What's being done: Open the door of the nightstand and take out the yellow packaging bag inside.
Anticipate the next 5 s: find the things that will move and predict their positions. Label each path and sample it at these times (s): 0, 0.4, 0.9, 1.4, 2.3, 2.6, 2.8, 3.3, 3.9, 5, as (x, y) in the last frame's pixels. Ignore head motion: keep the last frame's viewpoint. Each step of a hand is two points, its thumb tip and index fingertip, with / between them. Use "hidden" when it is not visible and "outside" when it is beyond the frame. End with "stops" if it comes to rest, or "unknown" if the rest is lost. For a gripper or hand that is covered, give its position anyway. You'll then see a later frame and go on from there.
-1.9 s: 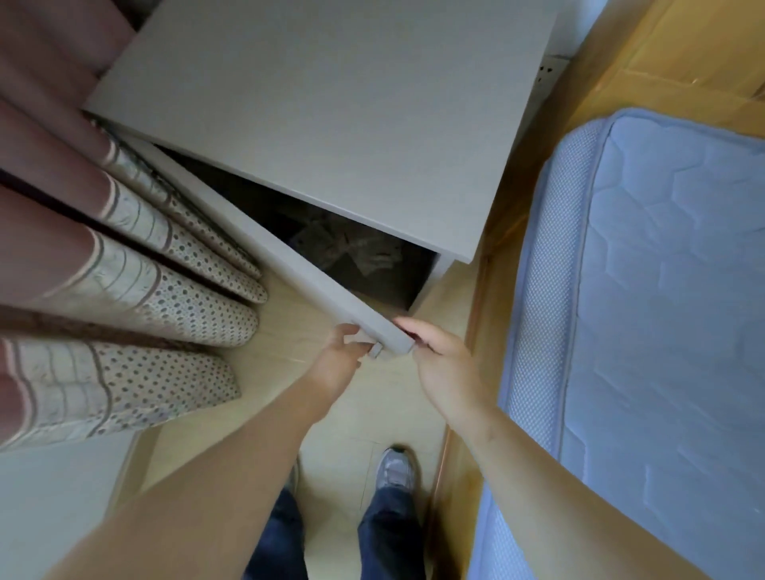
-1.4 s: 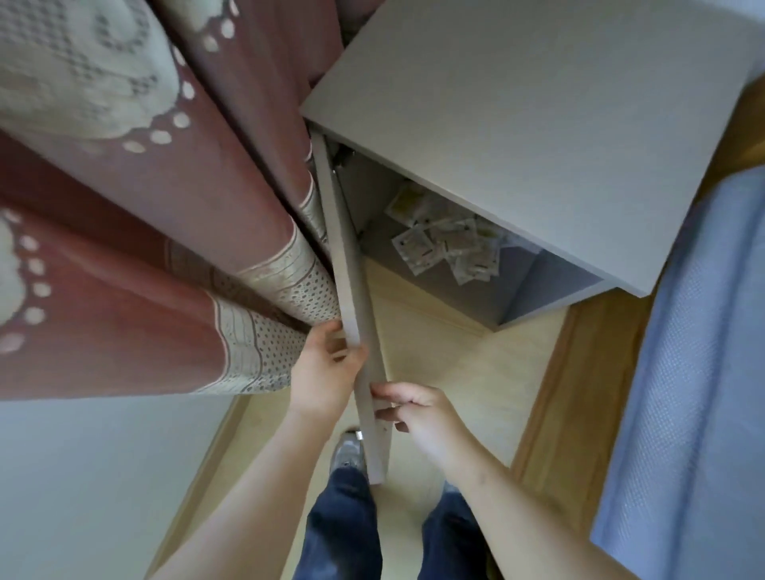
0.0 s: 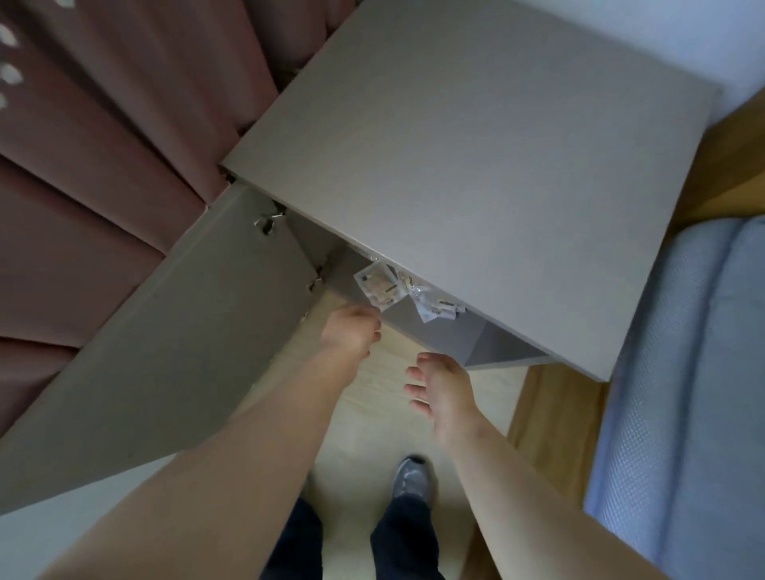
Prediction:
bunch of yellow and white packets: (400, 291) (400, 291) (392, 308) (397, 304) (384, 314) (382, 313) (380, 315) (370, 336) (269, 340) hidden
left hand: (372, 320)/(383, 310) (363, 315)/(376, 312) (384, 312)/(382, 285) (381, 327)/(389, 296) (376, 316)/(381, 287) (360, 323)/(373, 302) (359, 324)/(372, 307) (364, 331)/(365, 321) (266, 335)/(251, 318) unknown
right hand: (422, 362)/(413, 355) (413, 341)/(410, 332) (411, 327)/(421, 307) (403, 324)/(430, 298) (391, 335)/(404, 297) (394, 339)/(397, 311) (399, 324)/(395, 300) (389, 340)/(380, 324) (326, 338)/(331, 333) unknown

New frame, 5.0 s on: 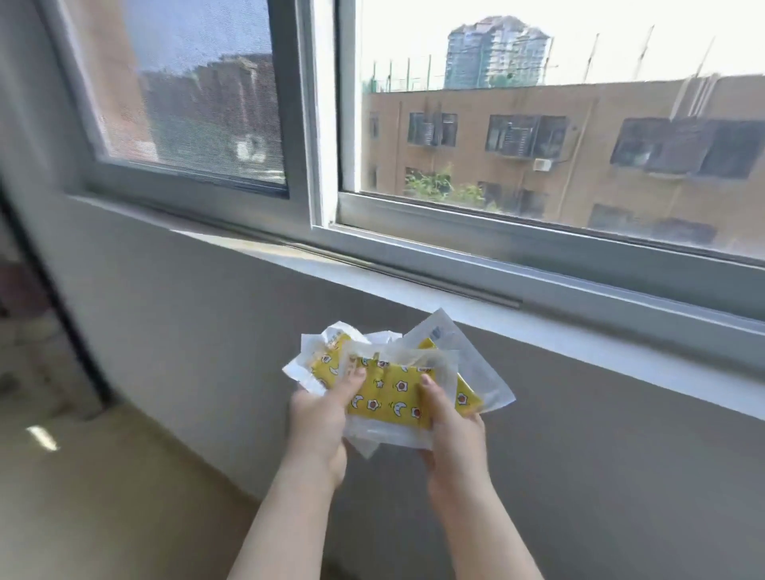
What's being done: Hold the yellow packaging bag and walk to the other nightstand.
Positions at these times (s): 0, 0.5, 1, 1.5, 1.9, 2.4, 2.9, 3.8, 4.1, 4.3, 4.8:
bunch of yellow and white packets: (392, 383) (196, 328) outside outside outside outside hidden hidden hidden hidden hidden
left hand: (365, 369)/(355, 359) (172, 323)/(159, 314) outside outside outside outside unknown
right hand: (413, 383)/(413, 375) (224, 315)/(246, 298) outside outside outside outside unknown

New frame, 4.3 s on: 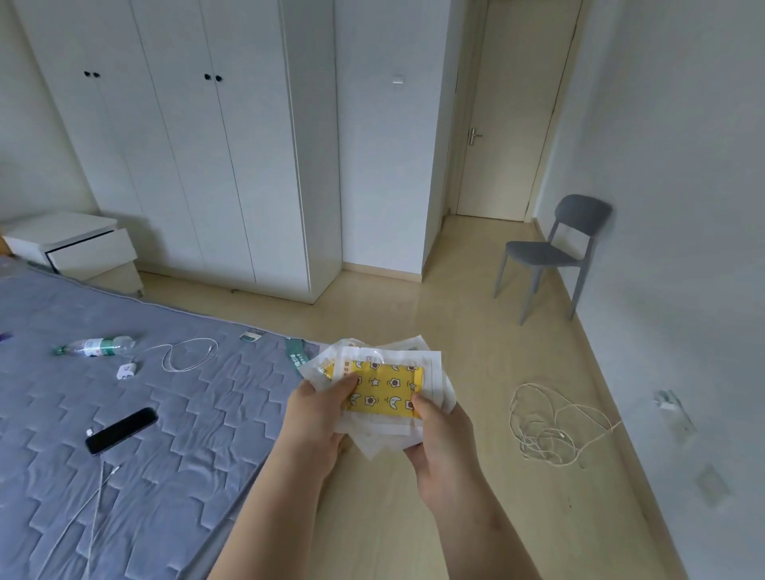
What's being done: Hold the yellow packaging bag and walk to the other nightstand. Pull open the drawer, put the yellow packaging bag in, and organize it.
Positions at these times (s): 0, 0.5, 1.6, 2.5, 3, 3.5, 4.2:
bunch of yellow and white packets: (380, 390) (417, 271) (357, 201) (239, 184) (182, 180) (124, 182) (79, 193)
left hand: (355, 378)/(348, 367) (405, 267)/(399, 265) (349, 202)/(347, 200) (231, 184)/(228, 183) (173, 180)/(171, 179) (118, 181)/(114, 183) (78, 192)/(73, 196)
right hand: (408, 398)/(407, 376) (434, 272)/(431, 266) (365, 199)/(363, 195) (246, 181)/(243, 179) (187, 178)/(184, 176) (129, 179)/(128, 177) (88, 191)/(88, 192)

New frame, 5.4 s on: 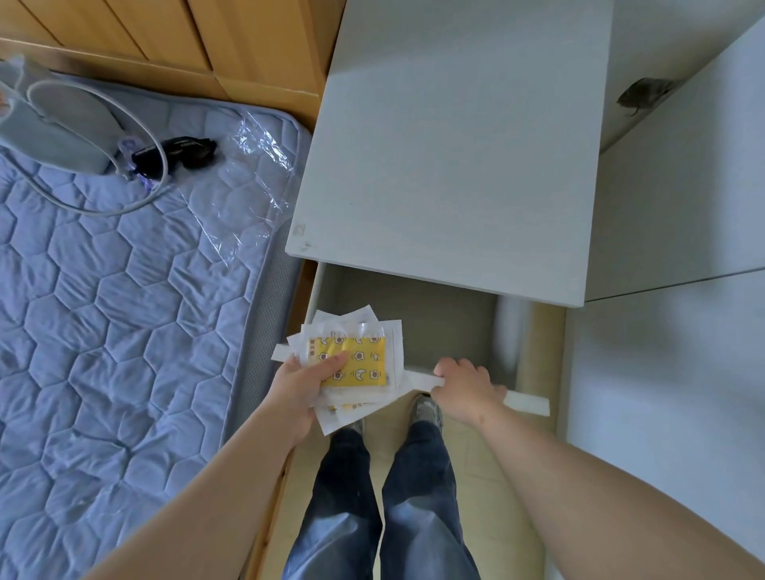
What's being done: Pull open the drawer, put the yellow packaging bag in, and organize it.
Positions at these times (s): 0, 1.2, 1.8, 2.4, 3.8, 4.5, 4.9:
bunch of yellow and white packets: (350, 365) (371, 425) (381, 398) (405, 397) (400, 403) (370, 392) (367, 394)
white nightstand drawer: (412, 341) (409, 382) stops
left hand: (348, 356)/(340, 346) (368, 413)/(357, 401) (392, 382)/(379, 372) (349, 379)/(353, 384) (377, 402)/(393, 364) (368, 391)/(367, 357) (380, 370)/(385, 371)
right hand: (445, 385)/(434, 370) (444, 432)/(437, 441) (396, 406)/(398, 388) (439, 412)/(430, 420) (421, 401)/(441, 378) (399, 392)/(404, 368) (401, 394)/(406, 379)

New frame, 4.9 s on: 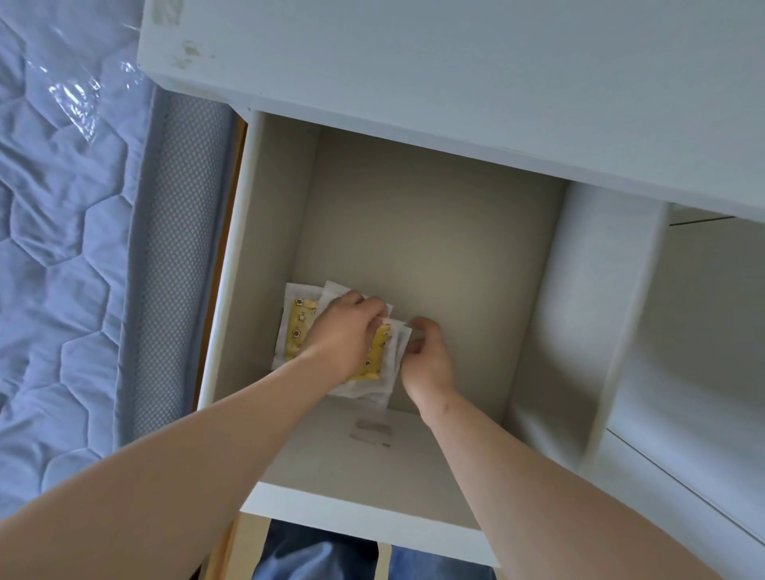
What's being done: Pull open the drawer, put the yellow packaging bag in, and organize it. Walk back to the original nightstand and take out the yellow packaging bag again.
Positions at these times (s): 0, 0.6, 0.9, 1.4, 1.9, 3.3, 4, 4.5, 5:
bunch of yellow and white packets: (349, 344) (362, 350) (344, 347) (355, 343) (361, 391) hidden hidden hidden hidden
left hand: (371, 310)/(378, 311) (367, 335)/(371, 289) (349, 343)/(356, 287) (366, 354)/(366, 289) (371, 370)/(360, 302) unknown
right hand: (401, 345)/(408, 322) (393, 359)/(407, 338) (366, 355)/(378, 335) (385, 352)/(394, 328) (419, 378)/(443, 344) unknown

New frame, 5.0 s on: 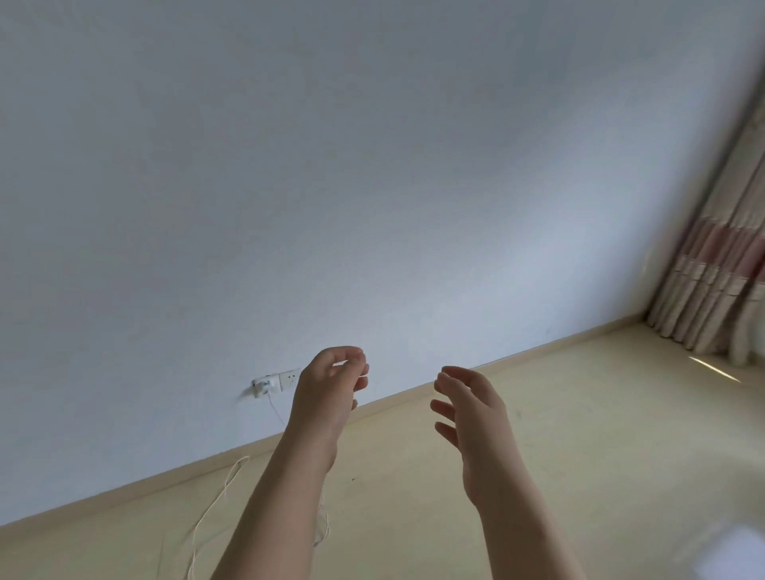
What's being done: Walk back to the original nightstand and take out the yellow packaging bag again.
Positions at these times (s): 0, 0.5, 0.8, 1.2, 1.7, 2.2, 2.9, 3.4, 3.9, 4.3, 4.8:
left hand: (359, 353)/(368, 352) (491, 259)/(496, 260) (587, 248)/(593, 248) (684, 236)/(690, 236) outside outside outside outside unknown
right hand: (440, 375)/(439, 366) (531, 280)/(531, 276) (633, 264)/(632, 260) (720, 255)/(718, 253) outside outside outside outside unknown

